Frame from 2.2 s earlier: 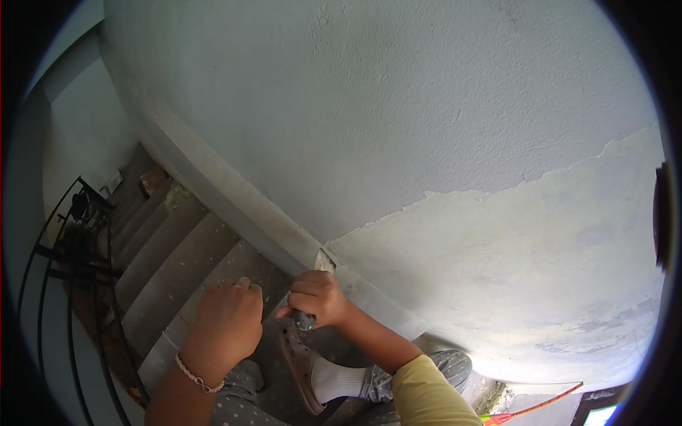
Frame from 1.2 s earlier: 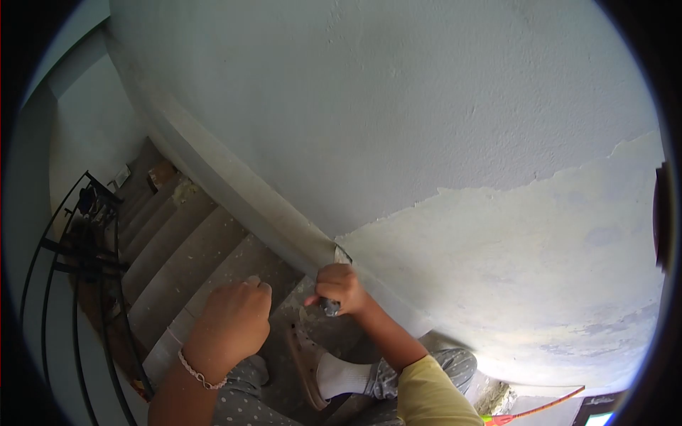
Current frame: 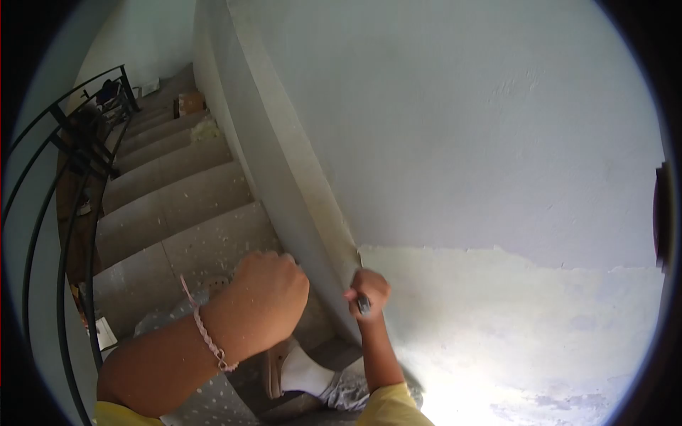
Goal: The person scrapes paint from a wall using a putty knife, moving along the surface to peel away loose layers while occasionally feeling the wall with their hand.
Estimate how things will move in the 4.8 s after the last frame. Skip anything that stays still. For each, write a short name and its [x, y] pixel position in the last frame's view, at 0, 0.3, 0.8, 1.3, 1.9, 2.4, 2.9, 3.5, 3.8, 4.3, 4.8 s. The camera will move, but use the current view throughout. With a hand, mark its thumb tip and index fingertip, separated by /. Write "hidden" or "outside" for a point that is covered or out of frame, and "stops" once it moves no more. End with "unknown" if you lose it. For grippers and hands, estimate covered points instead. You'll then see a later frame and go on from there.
putty knife with dark handle: [362, 283] [358, 278] [370, 335] [358, 291] [377, 335] [358, 308] [388, 281] [384, 283] [381, 275] [380, 282] [385, 299]
left hand: [281, 297]/[278, 294] [276, 291]/[273, 289] [286, 288]/[281, 287] [284, 283]/[281, 279] [285, 291]/[282, 286] [308, 307]/[300, 299] [298, 314]/[290, 307] [272, 301]/[268, 296] [256, 296]/[254, 289] [258, 293]/[256, 287] [268, 291]/[265, 283]
right hand: [329, 293]/[355, 297] [333, 286]/[355, 286] [360, 346]/[364, 339] [355, 312]/[351, 304] [371, 352]/[372, 345] [352, 323]/[352, 320] [378, 278]/[389, 276] [376, 277]/[385, 275] [371, 273]/[379, 272] [371, 279]/[379, 278] [376, 294]/[383, 294]

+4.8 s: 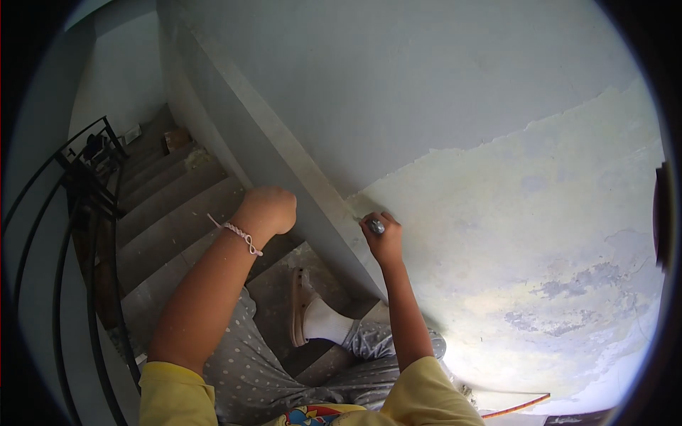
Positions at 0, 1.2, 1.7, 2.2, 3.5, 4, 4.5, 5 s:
putty knife with dark handle: [372, 224] [364, 213] [356, 214] [351, 232] [414, 254] [413, 258] [399, 246] [405, 264]
left hand: [280, 212]/[277, 213] [283, 209]/[279, 211] [288, 208]/[284, 209] [292, 206]/[289, 208] [317, 224]/[310, 219] [323, 220]/[321, 217] [317, 217]/[316, 216] [315, 217]/[315, 215]
right hand: [364, 222]/[369, 219] [351, 213]/[358, 210] [346, 214]/[351, 210] [350, 235]/[346, 235] [406, 250]/[411, 249] [406, 242]/[411, 245] [392, 241]/[395, 242] [397, 248]/[400, 249]

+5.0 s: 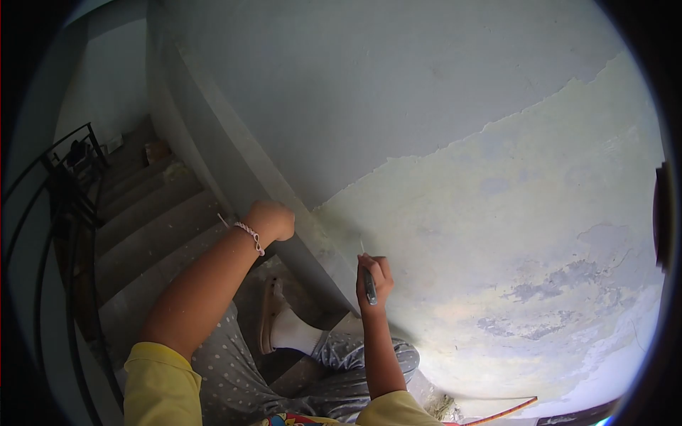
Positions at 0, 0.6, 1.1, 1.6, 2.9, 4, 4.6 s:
putty knife with dark handle: [367, 273] [368, 256] [433, 313] [400, 300] [421, 300] [381, 319] [413, 386]
left hand: [277, 227]/[279, 225] [279, 226]/[277, 225] [269, 224]/[263, 221] [287, 235]/[278, 232] [356, 243]/[391, 223] [351, 240]/[391, 224] [359, 259]/[387, 223]
right hand: [359, 257]/[361, 258] [363, 251]/[365, 250] [427, 301]/[431, 303] [399, 296]/[400, 291] [415, 299]/[420, 292] [377, 312]/[381, 311] [428, 380]/[419, 379]

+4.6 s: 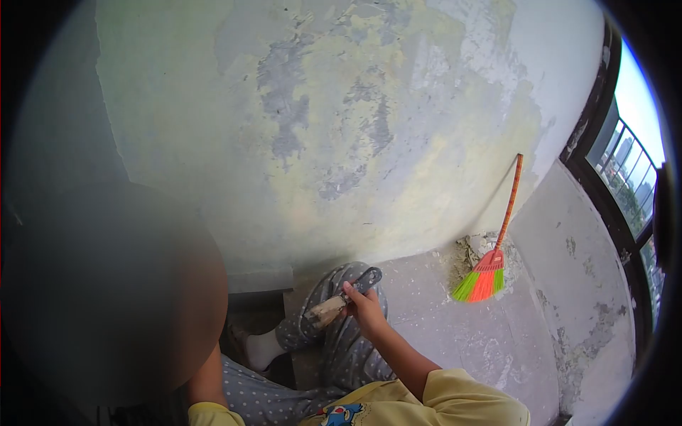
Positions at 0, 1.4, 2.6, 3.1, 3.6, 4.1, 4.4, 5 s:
putty knife with dark handle: [344, 299] [518, 204] outside outside outside [400, 9] outside outside
left hand: [218, 268]/[193, 237] [275, 219]/[247, 178] [278, 227]/[293, 210] [280, 221]/[293, 207] [282, 224]/[293, 208] [281, 213]/[295, 199] [275, 193]/[287, 174] [268, 196]/[278, 177]
right hand: [347, 283]/[345, 288] [517, 174]/[516, 190] outside outside outside outside outside outside

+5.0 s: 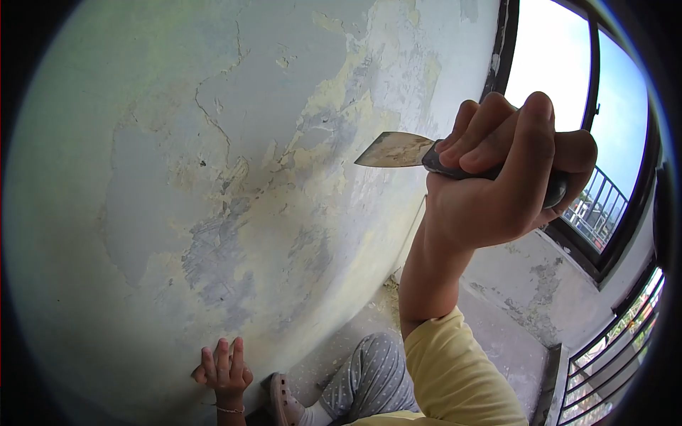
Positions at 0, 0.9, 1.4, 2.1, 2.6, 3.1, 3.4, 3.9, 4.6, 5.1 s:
putty knife with dark handle: [435, 155] [408, 145] [438, 164] [444, 164] [399, 143] [449, 127] [451, 112] [452, 112] [432, 109] [421, 121]
right hand: [539, 90]/[529, 158] [475, 72]/[480, 121] [514, 100]/[508, 163] [516, 104]/[510, 160] [462, 67]/[463, 114] [488, 48]/[491, 86] [507, 47]/[513, 75] [489, 72]/[493, 88] [478, 70]/[485, 82] [462, 72]/[467, 83]

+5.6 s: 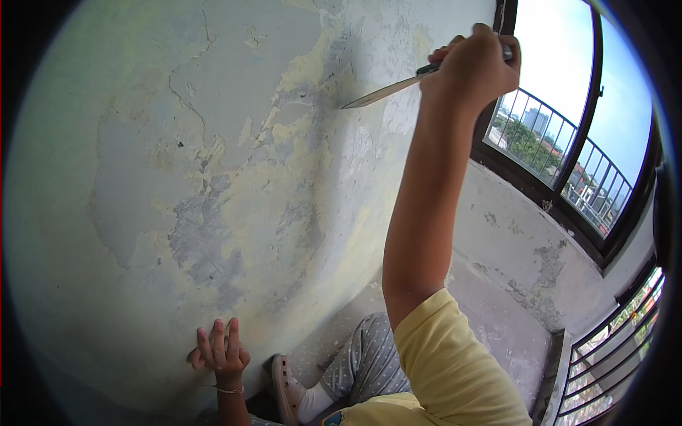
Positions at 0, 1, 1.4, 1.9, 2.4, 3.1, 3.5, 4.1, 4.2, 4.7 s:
putty knife with dark handle: [426, 72] [444, 82] [395, 89] [417, 81] [401, 86] [406, 90] [398, 110] [361, 136] [358, 129] [384, 128]
right hand: [452, 32]/[459, 37] [463, 35]/[471, 51] [434, 40]/[440, 51] [475, 32]/[484, 42] [459, 30]/[470, 41] [449, 37]/[462, 43] [470, 32]/[483, 86] [408, 67]/[432, 123] [396, 54]/[419, 106] [462, 10]/[481, 82]

